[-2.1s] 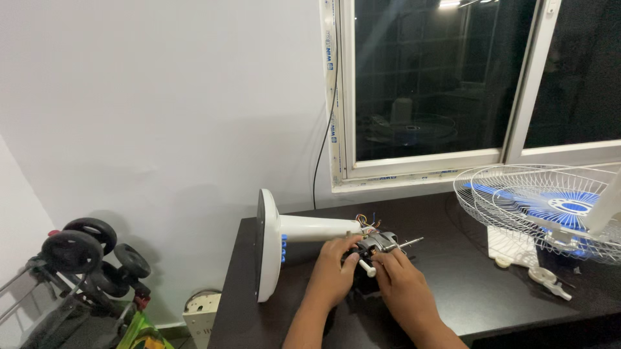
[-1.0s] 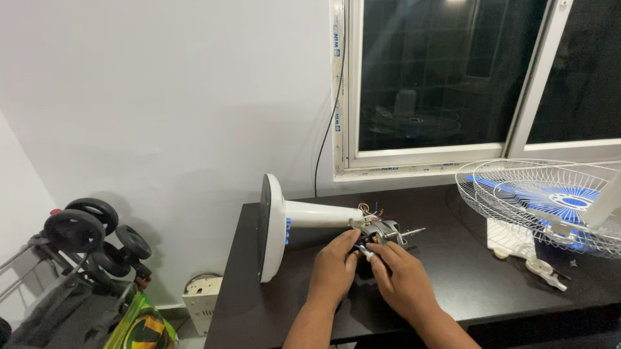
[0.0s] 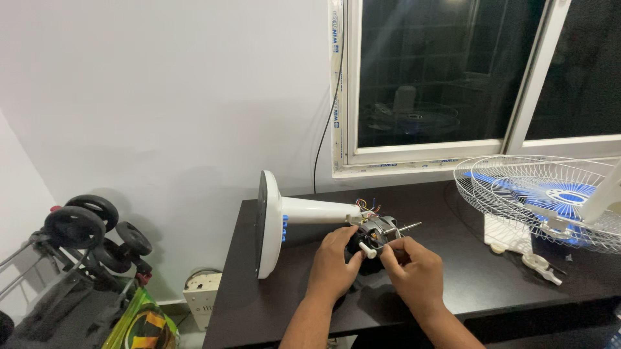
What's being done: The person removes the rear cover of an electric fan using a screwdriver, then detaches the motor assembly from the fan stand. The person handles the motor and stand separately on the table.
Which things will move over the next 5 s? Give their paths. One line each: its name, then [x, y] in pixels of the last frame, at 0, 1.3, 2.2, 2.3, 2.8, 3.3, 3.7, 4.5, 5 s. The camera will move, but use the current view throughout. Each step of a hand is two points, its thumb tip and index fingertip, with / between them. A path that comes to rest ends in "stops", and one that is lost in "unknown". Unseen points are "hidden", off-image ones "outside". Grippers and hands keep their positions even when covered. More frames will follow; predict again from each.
left hand: [363, 254]/[354, 227] [361, 256]/[362, 236] [366, 258]/[367, 239] stops

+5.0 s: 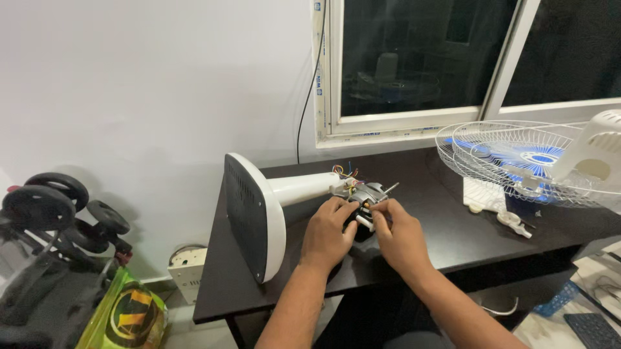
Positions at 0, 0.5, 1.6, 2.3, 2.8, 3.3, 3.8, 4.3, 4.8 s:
right hand: [376, 214]/[376, 211] [380, 218]/[380, 214] [384, 217]/[379, 216] [382, 218]/[380, 217] [381, 217]/[379, 216] [381, 220]/[377, 220] [380, 217]/[388, 223] [379, 216]/[377, 218] [382, 217]/[381, 220]

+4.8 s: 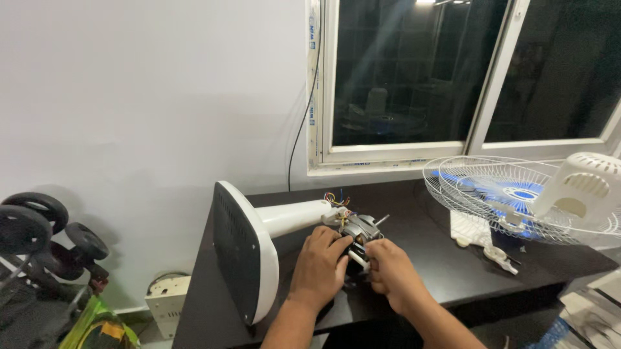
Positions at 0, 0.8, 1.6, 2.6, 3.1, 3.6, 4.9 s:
right hand: [370, 251]/[370, 254] [366, 245]/[375, 255] [364, 248]/[365, 250] [364, 250]/[364, 246] [361, 246]/[357, 250] [364, 248]/[365, 252] [364, 254]/[367, 250]

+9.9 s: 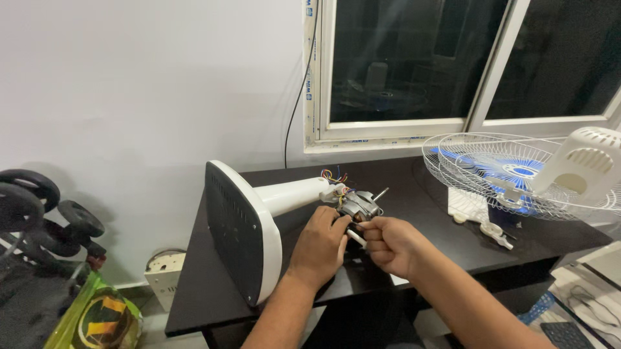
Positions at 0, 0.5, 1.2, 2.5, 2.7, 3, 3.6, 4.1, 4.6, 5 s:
small screwdriver: [357, 228] [356, 225] [354, 226] [357, 225] [357, 225] [356, 225] [358, 226] [402, 220] [412, 221] [413, 223]
left hand: [347, 240]/[349, 220] [349, 238]/[351, 217] [349, 239]/[350, 218] [348, 238]/[349, 217] [348, 237]/[348, 217] [348, 239]/[349, 218] [349, 239]/[350, 217] [347, 234]/[347, 215] [339, 224]/[331, 201] [336, 224]/[327, 206]
right hand: [366, 224]/[371, 226] [361, 224]/[367, 229] [363, 225]/[364, 223] [365, 226]/[367, 221] [365, 226]/[367, 220] [364, 225]/[367, 221] [364, 220]/[363, 227] [406, 221]/[396, 217] [418, 228]/[419, 221] [414, 228]/[419, 223]

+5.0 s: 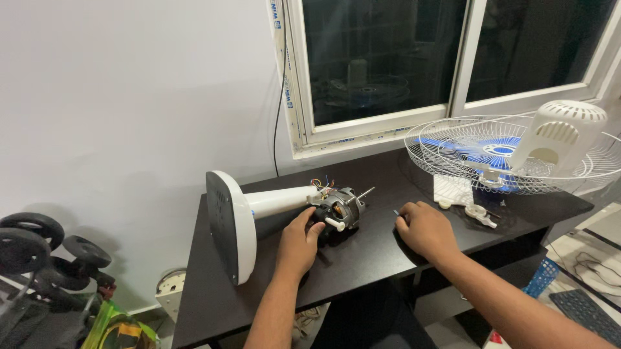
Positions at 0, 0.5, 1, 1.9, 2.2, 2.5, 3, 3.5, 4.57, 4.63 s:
left hand: [322, 224]/[313, 208] [337, 239]/[311, 203] [331, 237]/[315, 206] [326, 235]/[311, 205] [328, 236]/[312, 205] [320, 236]/[313, 202] [328, 236]/[312, 202] [332, 231]/[315, 204] [347, 233]/[318, 209] [345, 231]/[318, 210]

